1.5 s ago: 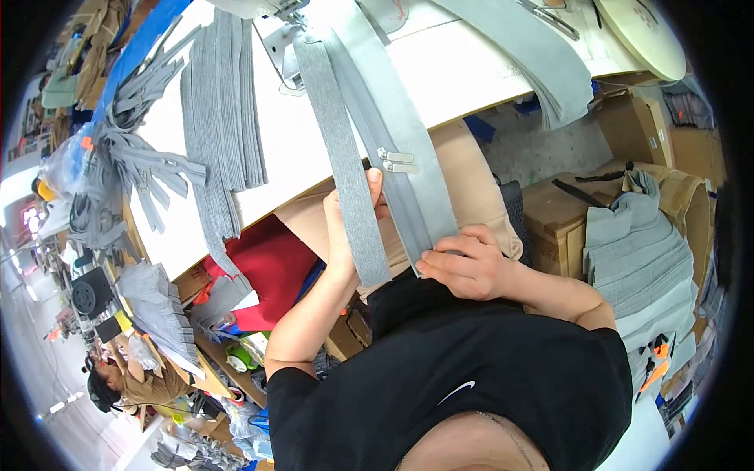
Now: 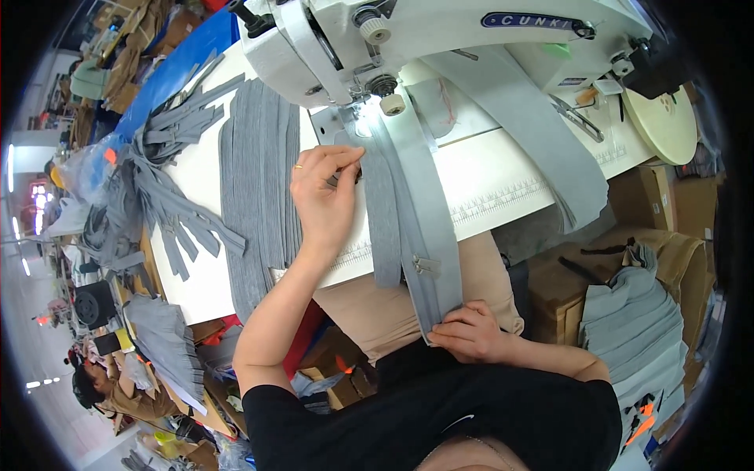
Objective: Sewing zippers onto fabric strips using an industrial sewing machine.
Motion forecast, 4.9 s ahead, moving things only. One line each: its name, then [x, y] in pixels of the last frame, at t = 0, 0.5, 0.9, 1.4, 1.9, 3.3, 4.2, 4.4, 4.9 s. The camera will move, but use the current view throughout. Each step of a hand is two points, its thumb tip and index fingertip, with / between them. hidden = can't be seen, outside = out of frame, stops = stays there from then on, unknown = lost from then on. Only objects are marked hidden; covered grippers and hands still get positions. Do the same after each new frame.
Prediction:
grey zipper with metal sliders: [409, 230] [404, 211] [398, 185] [396, 176] [392, 168] [403, 181] [397, 172] [394, 163] hidden
wide light grey fabric strip: [435, 224] [433, 205] [427, 184] [422, 172] [416, 159] [429, 182] [419, 183] [411, 170] hidden
narrow dark grey fabric strip: [381, 206] [383, 211] [379, 208] [377, 194] [378, 181] [384, 177] [378, 169] [376, 161] hidden
left hand: [355, 165]/[360, 156] [356, 163]/[360, 153] [354, 162]/[358, 152] [352, 163]/[354, 152] [357, 163]/[360, 150] [362, 179]/[386, 154] [358, 170]/[361, 152] [356, 168]/[363, 146] [371, 165]/[367, 149]
right hand: [442, 340]/[431, 335] [438, 321]/[428, 316] [425, 294]/[419, 285] [415, 256]/[411, 244] [411, 227]/[407, 217] [404, 127]/[403, 117] [407, 145]/[386, 137] [409, 142]/[388, 133] [411, 141]/[389, 128]

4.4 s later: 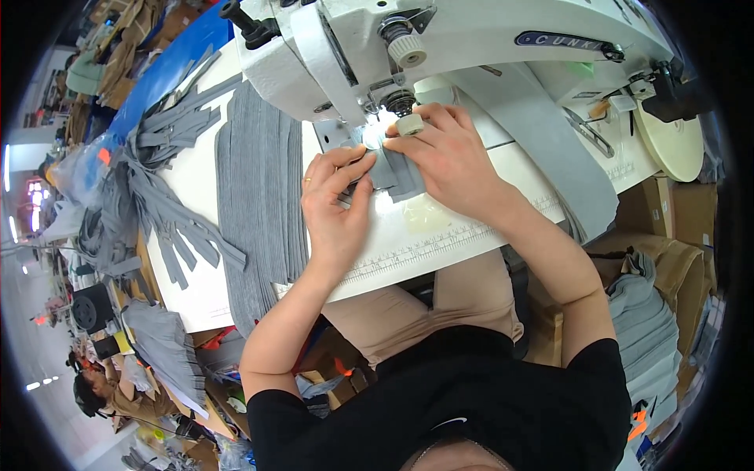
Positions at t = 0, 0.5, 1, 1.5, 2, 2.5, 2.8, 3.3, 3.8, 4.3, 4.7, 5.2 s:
wide light grey fabric strip: [549, 135] [549, 135] [549, 135] [511, 88] [443, 159] [437, 234] [435, 246] [366, 278] [349, 304] [436, 282] [455, 256] [434, 251]
grey zipper with metal sliders: [209, 233] [209, 233] [209, 233] [209, 233] [209, 233] [209, 233] [191, 223] [192, 225] [298, 216] [348, 254] [408, 275] [410, 258]
left hand: [360, 178]/[369, 156] [377, 177]/[373, 159] [379, 176]/[371, 161] [381, 177]/[375, 162] [447, 182]/[459, 171] [372, 210]/[373, 209] [240, 247]/[221, 242] [239, 248]/[221, 236] [329, 293]/[337, 291] [326, 199]/[353, 195] [401, 289]/[431, 280] [416, 264]/[426, 257]
right hand: [417, 153]/[395, 143] [419, 151]/[396, 138] [436, 143]/[414, 125] [519, 104]/[526, 102] [478, 236]/[490, 231] [451, 207]/[460, 197] [449, 206]/[459, 203] [379, 273]/[382, 259] [345, 257]/[330, 261] [425, 337]/[419, 330] [445, 275]/[444, 258] [440, 265]/[442, 228]

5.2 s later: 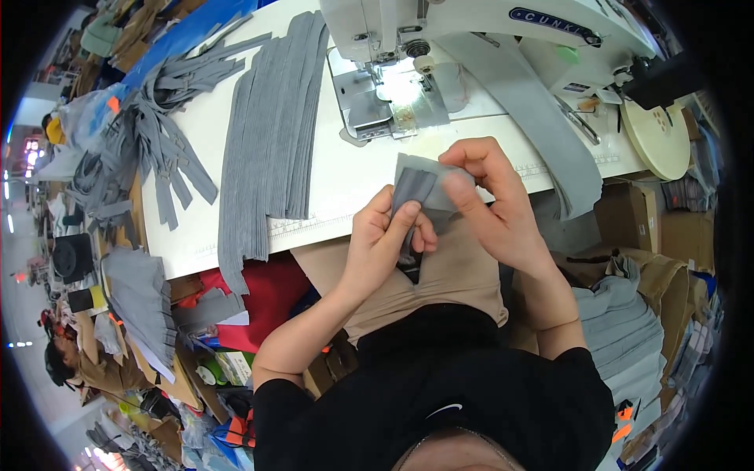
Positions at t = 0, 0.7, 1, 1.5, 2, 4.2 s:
wide light grey fabric strip: [436, 183] [433, 205] [446, 167] [455, 185] [450, 191] [443, 166]
grey zipper with metal sliders: [411, 194] [415, 216] [424, 202] [423, 204] [420, 197] [421, 175]
left hand: [416, 203]/[425, 202] [405, 185]/[413, 178] [411, 182]/[415, 172] [411, 181]/[415, 169] [413, 169]/[418, 162] [402, 157]/[400, 143]
right hand: [441, 195]/[445, 158] [432, 197]/[441, 186] [439, 184]/[449, 174] [429, 175]/[446, 171] [433, 162]/[440, 158] [392, 88]/[413, 79]

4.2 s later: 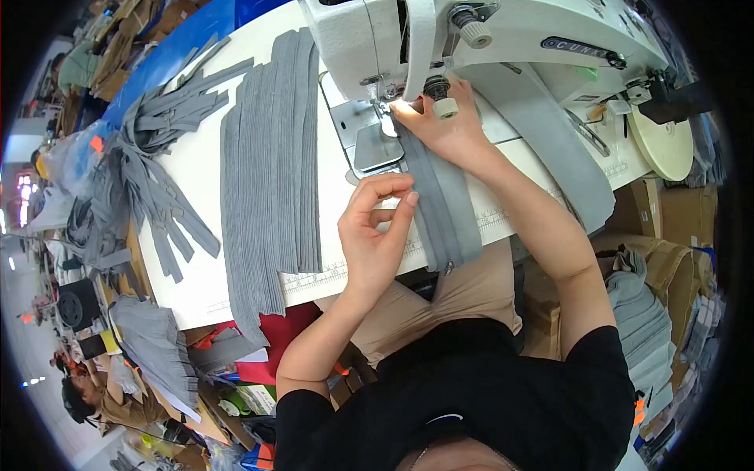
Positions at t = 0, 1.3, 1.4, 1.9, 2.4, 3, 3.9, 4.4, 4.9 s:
wide light grey fabric strip: [457, 206] [449, 186] stops
narrow dark grey fabric strip: hidden [244, 219] [244, 220] [235, 221] [244, 198] [244, 197] [313, 208] [257, 171] [345, 216]
narrow dark grey fabric strip: hidden hidden hidden hidden hidden hidden [306, 213] [284, 218] [257, 190]
left hand: [413, 197]/[410, 183] [242, 192]/[223, 186] [250, 194]/[226, 188] [232, 188]/[209, 180] [260, 193]/[227, 175] [257, 195]/[230, 182] [273, 171]/[284, 165] [215, 147]/[214, 148] [313, 158]/[318, 155]
right hand: [391, 113]/[412, 99] [455, 169]/[462, 124] [453, 172]/[461, 127] [455, 177]/[464, 134] [457, 179]/[465, 138] [455, 184]/[463, 141] [346, 251]/[339, 223] [343, 251]/[337, 212] [365, 285]/[371, 275]

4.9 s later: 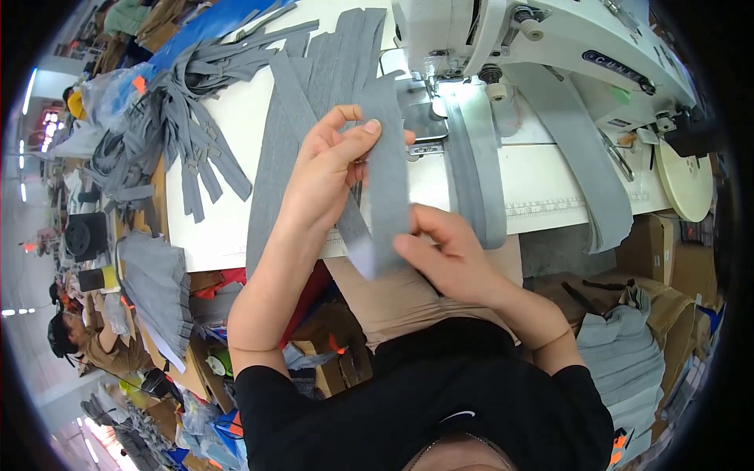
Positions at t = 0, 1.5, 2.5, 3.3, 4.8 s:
narrow dark grey fabric strip: [388, 177] [456, 212] [445, 195] stops
left hand: [369, 116]/[372, 117] [458, 184]/[458, 173] [416, 146]/[431, 123] [423, 153]/[430, 124] [420, 97]/[415, 94]
right hand: [394, 244]/[401, 238] [467, 196]/[467, 188] [439, 141]/[456, 136] [445, 139]/[458, 132] [442, 130]/[462, 129]

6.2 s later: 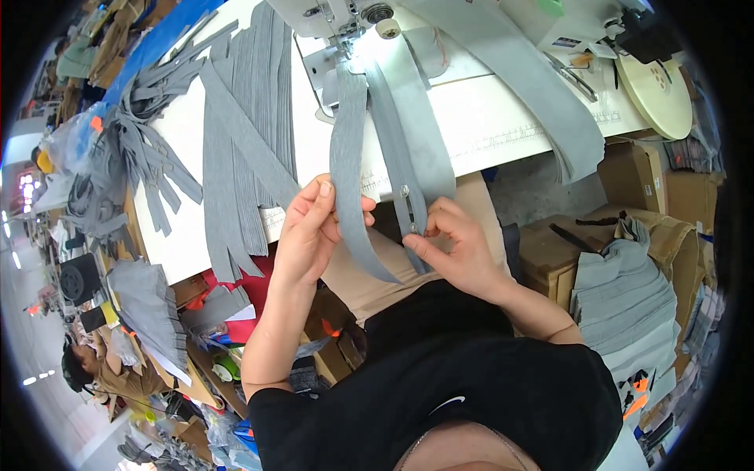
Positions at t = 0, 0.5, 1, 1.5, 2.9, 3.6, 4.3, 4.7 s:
wide light grey fabric strip: [422, 130] [422, 130] [432, 164] [447, 196] [438, 175] [440, 173] [429, 165] [430, 161]
grey zipper with metal sliders: [395, 159] [403, 158] [407, 172] [419, 198] [407, 187] [408, 181] [400, 176] [399, 172]
narrow dark grey fabric strip: [346, 177] [380, 167] [385, 182] [394, 199] [303, 174] [346, 202] [369, 199] [364, 141]
left hand: [324, 183]/[347, 187] [397, 218]/[396, 203] [421, 252]/[422, 251] [435, 259]/[431, 259] [308, 204]/[324, 182] [364, 208]/[376, 229] [391, 211]/[395, 215] [343, 141]/[344, 131]
right hand: [408, 242]/[427, 239] [418, 246]/[429, 242] [432, 276]/[442, 273] [447, 299]/[444, 288] [439, 298]/[438, 295] [437, 301]/[435, 298] [438, 302]/[436, 297] [439, 299]/[433, 292]

